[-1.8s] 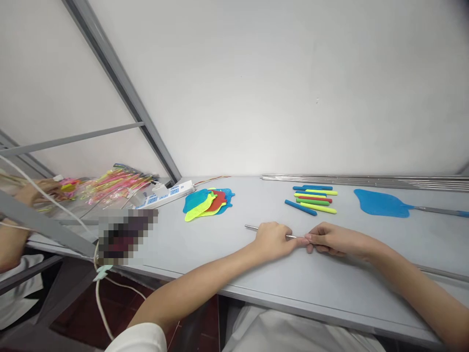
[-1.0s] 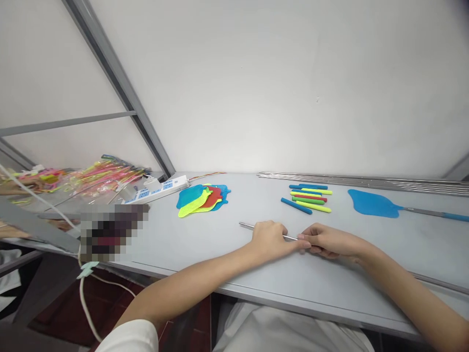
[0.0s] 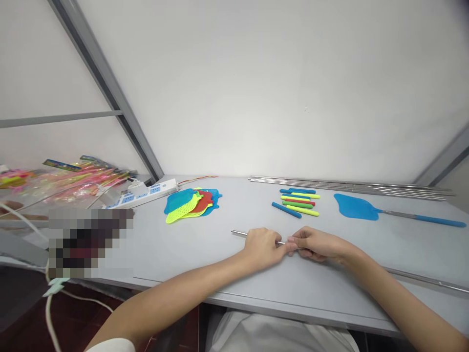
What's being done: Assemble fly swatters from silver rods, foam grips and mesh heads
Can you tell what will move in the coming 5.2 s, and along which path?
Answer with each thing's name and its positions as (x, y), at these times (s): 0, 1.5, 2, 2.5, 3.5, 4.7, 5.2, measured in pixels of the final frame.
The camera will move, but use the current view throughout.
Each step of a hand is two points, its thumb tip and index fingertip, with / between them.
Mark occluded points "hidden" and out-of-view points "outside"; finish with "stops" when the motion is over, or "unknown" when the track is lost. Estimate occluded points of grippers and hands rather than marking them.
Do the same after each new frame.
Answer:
long silver metal rod: (337, 257) (336, 262) (335, 249) (342, 250) (343, 248) (342, 251) (342, 253)
left hand: (296, 244)/(277, 251) (296, 246)/(277, 249) (285, 232)/(264, 233) (284, 233)/(261, 237) (284, 234)/(266, 241) (292, 247)/(272, 245) (290, 240)/(276, 241)

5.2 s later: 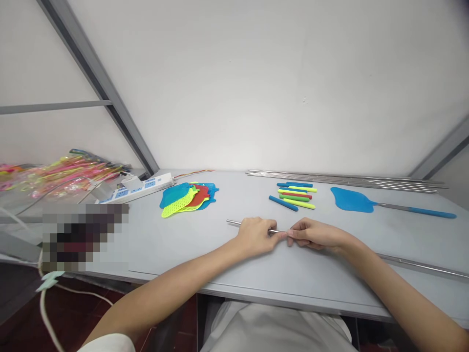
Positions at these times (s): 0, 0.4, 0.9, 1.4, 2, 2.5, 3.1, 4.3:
long silver metal rod: (337, 245) (338, 232) (336, 188) (343, 211) (349, 215) (351, 220) (346, 203) (343, 197)
left hand: (286, 233)/(273, 234) (280, 221)/(264, 228) (275, 209)/(267, 218) (271, 212)/(267, 215) (275, 227)/(267, 231) (277, 229)/(270, 234) (281, 223)/(272, 231) (284, 228)/(277, 242)
right hand: (289, 231)/(291, 246) (294, 207)/(290, 213) (298, 202)/(287, 210) (298, 204)/(303, 224) (299, 213)/(308, 236) (297, 218)/(304, 239) (298, 208)/(306, 228) (316, 191)/(321, 198)

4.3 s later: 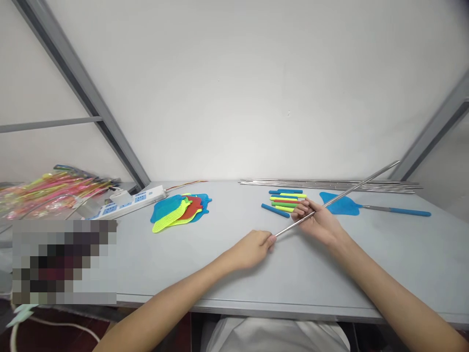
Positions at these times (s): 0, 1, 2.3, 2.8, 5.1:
long silver metal rod: (328, 203) (329, 195) (331, 204) (341, 206) (329, 207)
black smartphone: (62, 258) (62, 258) (62, 258) (62, 258) (78, 245)
left hand: (276, 237)/(270, 251) (289, 249)/(279, 266) (282, 239)/(286, 257) (272, 226)/(277, 239) (108, 246)/(34, 240)
right hand: (304, 199)/(310, 205) (309, 198)/(317, 215) (310, 198)/(316, 215) (320, 198)/(326, 211) (307, 207)/(317, 215)

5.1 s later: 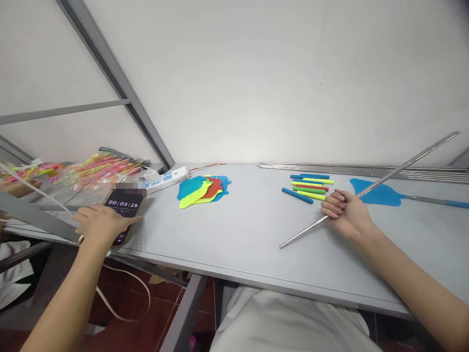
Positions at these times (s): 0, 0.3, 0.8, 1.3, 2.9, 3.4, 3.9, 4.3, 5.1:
long silver metal rod: (363, 193) (363, 193) (363, 193) (362, 193) (362, 194) (362, 194) (365, 194) (381, 199) (387, 201)
black smartphone: (122, 212) (121, 212) (122, 211) hidden (125, 208) (126, 217) (127, 228) stops
right hand: (334, 192)/(346, 201) (334, 192)/(345, 201) (334, 192)/(345, 201) (335, 193)/(345, 202) (333, 194)/(346, 202) (334, 192)/(345, 201) (337, 190)/(347, 200) (344, 190)/(352, 200) (341, 192)/(347, 202)

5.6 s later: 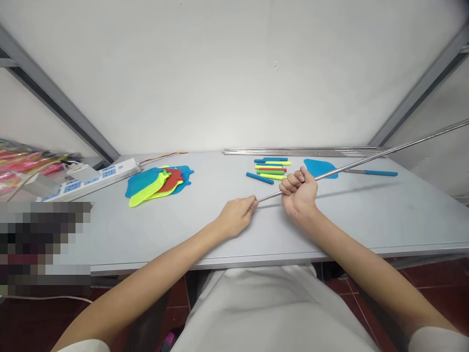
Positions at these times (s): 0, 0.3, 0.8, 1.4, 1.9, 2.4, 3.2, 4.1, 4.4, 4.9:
long silver metal rod: (337, 171) (340, 161) (344, 154) (346, 147) (341, 142) (340, 146) (329, 156) (338, 153) (344, 149) (343, 152)
left hand: (258, 203)/(254, 213) (260, 205)/(252, 216) (260, 204)/(254, 217) (263, 202)/(254, 216) (261, 204)/(256, 219) (261, 205)/(254, 219) (261, 192)/(268, 208) (258, 199)/(253, 213) (259, 204)/(253, 216) (259, 203)/(251, 213)
right hand: (301, 167)/(303, 182) (302, 161)/(303, 180) (298, 161)/(300, 181) (296, 157)/(298, 178) (290, 161)/(293, 180) (287, 164)/(290, 185) (302, 155)/(302, 172) (305, 153)/(307, 172) (304, 154)/(306, 174) (301, 157)/(301, 178)

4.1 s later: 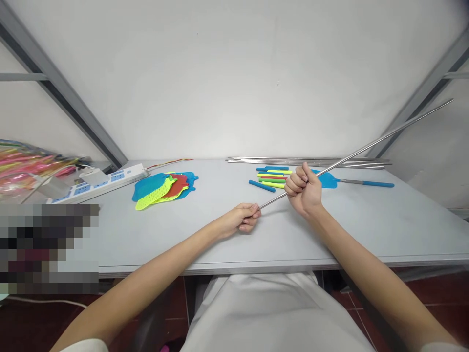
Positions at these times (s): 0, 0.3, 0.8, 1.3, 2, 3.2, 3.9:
long silver metal rod: (336, 164) (340, 161) (340, 164) (328, 171) (337, 173) (338, 186) (334, 185)
right hand: (305, 164)/(308, 181) (304, 165)/(306, 183) (301, 167)/(301, 187) (301, 168)/(302, 182) (297, 174)/(299, 188) (301, 182)/(296, 202) (291, 185)/(291, 203)

